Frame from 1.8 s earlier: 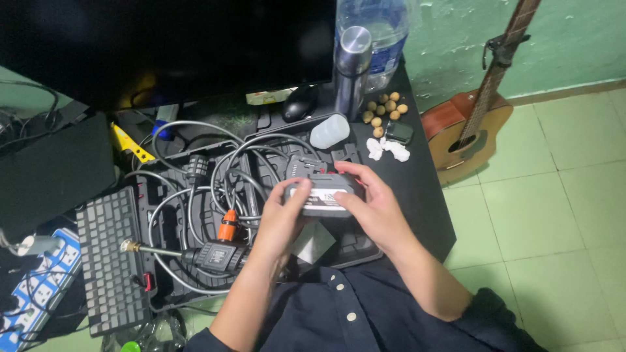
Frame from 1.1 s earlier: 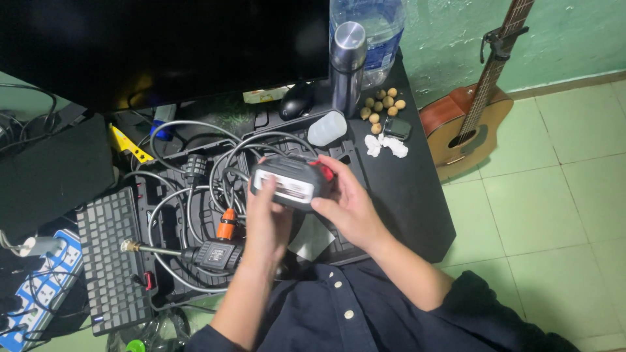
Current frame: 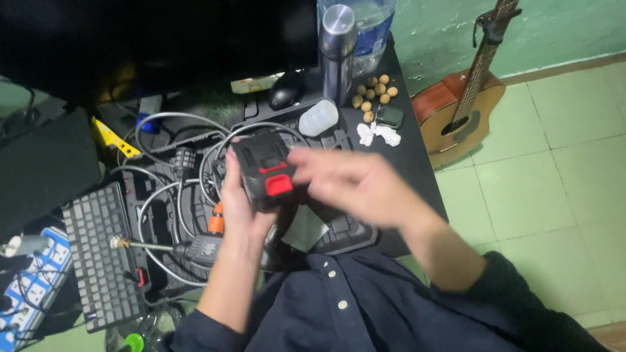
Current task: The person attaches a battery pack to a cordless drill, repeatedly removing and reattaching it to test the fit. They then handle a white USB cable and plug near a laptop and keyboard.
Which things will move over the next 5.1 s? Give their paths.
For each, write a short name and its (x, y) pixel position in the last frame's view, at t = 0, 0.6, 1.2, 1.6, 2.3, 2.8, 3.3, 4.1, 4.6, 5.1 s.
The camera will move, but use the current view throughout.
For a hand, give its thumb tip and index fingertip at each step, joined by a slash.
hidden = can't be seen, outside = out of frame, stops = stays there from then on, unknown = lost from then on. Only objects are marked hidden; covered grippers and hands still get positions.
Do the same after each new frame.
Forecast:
black battery pack with red button: (266, 170) (345, 178) (290, 191) (286, 184) (281, 183) (258, 180) (329, 189) (351, 190) (349, 187) (331, 181)
drill-like cordless spray gun with orange hose connector: (207, 251) (207, 251) (207, 251) (207, 251) (207, 251) (207, 251) (207, 251) (218, 249) (222, 255) (231, 254)
left hand: (226, 152)/(250, 136) (300, 194)/(308, 198) (267, 170)/(299, 164) (252, 160)/(288, 152) (236, 159)/(276, 149) (221, 158)/(258, 151) (285, 183)/(297, 174) (306, 200)/(262, 177) (306, 198)/(256, 175) (308, 203)/(269, 181)
right hand: (316, 193)/(299, 175) (359, 164)/(342, 159) (302, 238)/(302, 188) (301, 307)/(273, 253) (300, 198)/(303, 157) (271, 255)/(257, 206) (344, 164)/(328, 152) (363, 181)/(347, 175) (368, 176)/(349, 170) (343, 181)/(327, 150)

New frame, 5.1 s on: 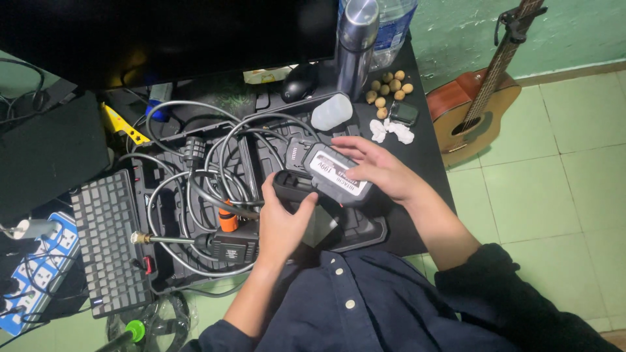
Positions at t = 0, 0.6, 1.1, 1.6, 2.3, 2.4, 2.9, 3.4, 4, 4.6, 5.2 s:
black battery pack with red button: (337, 174) (329, 184) (321, 178) (326, 181) (316, 177) (315, 176) (318, 176) (319, 179) (313, 177) (309, 175) (306, 173)
drill-like cordless spray gun with orange hose connector: (237, 246) (228, 250) (222, 250) (224, 247) (226, 250) (224, 249) (228, 249) stops
left hand: (314, 196)/(274, 171) (281, 177)/(286, 171) (284, 161)/(294, 170) (287, 161)/(298, 173) (282, 160)/(289, 171) (282, 161)/(289, 173) (285, 162)/(291, 173) (286, 163)/(294, 170) (293, 160)/(291, 157) (285, 158)/(287, 156) (278, 154)/(282, 155)
right hand: (351, 174)/(335, 141) (341, 199)/(319, 163) (325, 171)/(310, 157) (345, 148)/(322, 157) (356, 154)/(312, 161) (370, 154)/(334, 161) (390, 148)/(376, 183) (357, 152)/(302, 160) (350, 151)/(300, 158) (351, 165)/(296, 169) (345, 168)/(294, 170)

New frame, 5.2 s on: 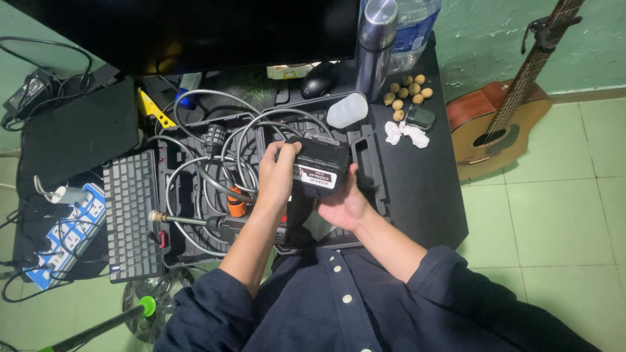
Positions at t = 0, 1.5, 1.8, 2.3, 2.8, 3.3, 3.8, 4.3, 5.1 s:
black battery pack with red button: (319, 166) (343, 173) (339, 167) (334, 163) (333, 160) (341, 169) (354, 171) stops
drill-like cordless spray gun with orange hose connector: (237, 230) (244, 223) (249, 225) (241, 229) (245, 231) (250, 232) (261, 223) (263, 222) (258, 219)
left hand: (294, 145)/(298, 147) (339, 151)/(321, 147) (334, 142)/(317, 142) (329, 144)/(314, 136) (329, 143)/(312, 139) (330, 149)/(317, 145) (335, 166)/(334, 153) (340, 176)/(336, 157) (335, 149)/(358, 163)
right hand: (357, 166)/(308, 162) (383, 159)/(342, 156) (375, 162)/(332, 158) (362, 166)/(326, 161) (361, 166)/(328, 163) (349, 172)/(353, 149) (361, 181)/(365, 156) (374, 204)/(367, 157) (374, 203)/(371, 159)

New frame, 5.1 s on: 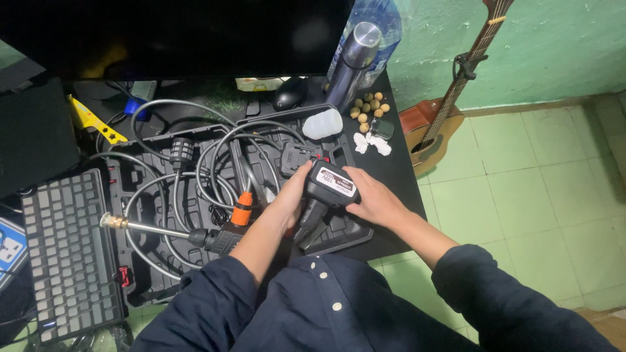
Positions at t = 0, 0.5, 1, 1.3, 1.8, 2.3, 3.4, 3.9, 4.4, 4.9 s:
black battery pack with red button: (333, 184) (338, 186) (337, 186) (334, 185) (335, 186) (345, 189) (335, 217) stops
black battery pack with red button: (299, 158) (299, 158) (299, 158) (299, 158) (299, 158) (299, 158) (302, 156) (320, 157) (333, 165) (339, 177)
left hand: (309, 162)/(326, 174) (313, 162)/(326, 177) (335, 185)/(311, 165) (329, 183)/(308, 165) (338, 215)/(302, 162) (334, 209)/(321, 164) (334, 199)/(315, 181) (238, 250)/(239, 247) (235, 228)/(229, 233) (200, 231)/(213, 231)
right hand: (348, 208)/(344, 169) (353, 211)/(350, 173) (353, 211)/(348, 168) (354, 210)/(347, 168) (351, 210)/(343, 168) (364, 210)/(355, 171) (311, 182)/(313, 142) (325, 180)/(331, 140) (340, 170)/(358, 134) (354, 168)/(360, 138)

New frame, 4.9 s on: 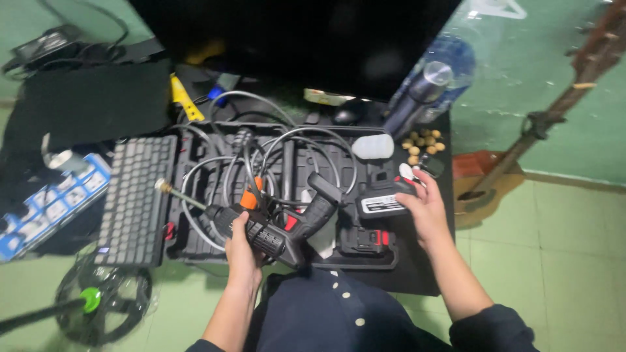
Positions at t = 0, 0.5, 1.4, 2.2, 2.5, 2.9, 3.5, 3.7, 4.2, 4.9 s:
black battery pack with red button: (386, 198) (355, 177) (345, 165) (331, 159) (334, 158) (338, 155) (355, 155) (340, 150) (350, 185) (342, 184)
drill-like cordless spray gun with orange hose connector: (256, 233) (193, 220) (235, 211) (242, 243) (243, 247) (242, 243) (202, 246) (203, 247) (204, 255) (203, 244)
left hand: (244, 214)/(253, 218) (199, 212)/(176, 199) (248, 249)/(223, 174) (269, 182)/(276, 180) (306, 194)/(315, 195) (308, 206)/(325, 204) (285, 203)/(302, 217) (287, 200)/(289, 229) (287, 210)/(296, 231) (282, 202)/(278, 235)
right hand: (398, 199)/(411, 172) (385, 167)/(370, 155) (371, 174)/(341, 165) (363, 161)/(339, 155) (372, 156)/(349, 154) (377, 150)/(353, 154) (415, 155)/(394, 123) (395, 142)/(383, 109) (378, 149)/(357, 150) (381, 154)/(350, 152)

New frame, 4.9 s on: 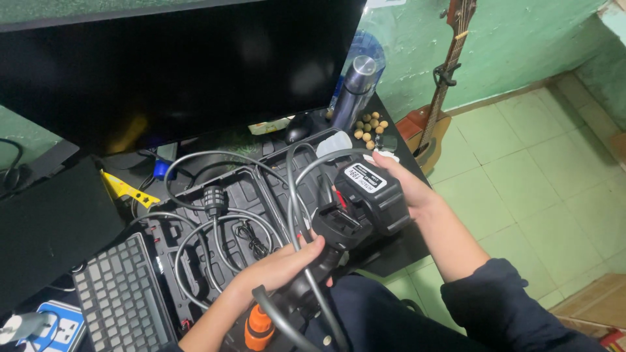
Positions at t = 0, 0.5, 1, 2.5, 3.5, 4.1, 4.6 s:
black battery pack with red button: (372, 196) (368, 197) (357, 192) (368, 197) (378, 194) (399, 173) (386, 188)
left hand: (323, 237)/(330, 268) (322, 236)/(329, 267) (312, 228)/(334, 260) (323, 226)/(346, 258) (326, 226)/(348, 259) (313, 219)/(343, 245) (324, 220)/(349, 252)
right hand: (375, 154)/(347, 164) (365, 166)/(341, 165) (385, 211)/(351, 165) (412, 154)/(369, 161) (392, 163)/(382, 164) (437, 176)/(391, 158) (415, 175)/(382, 158)

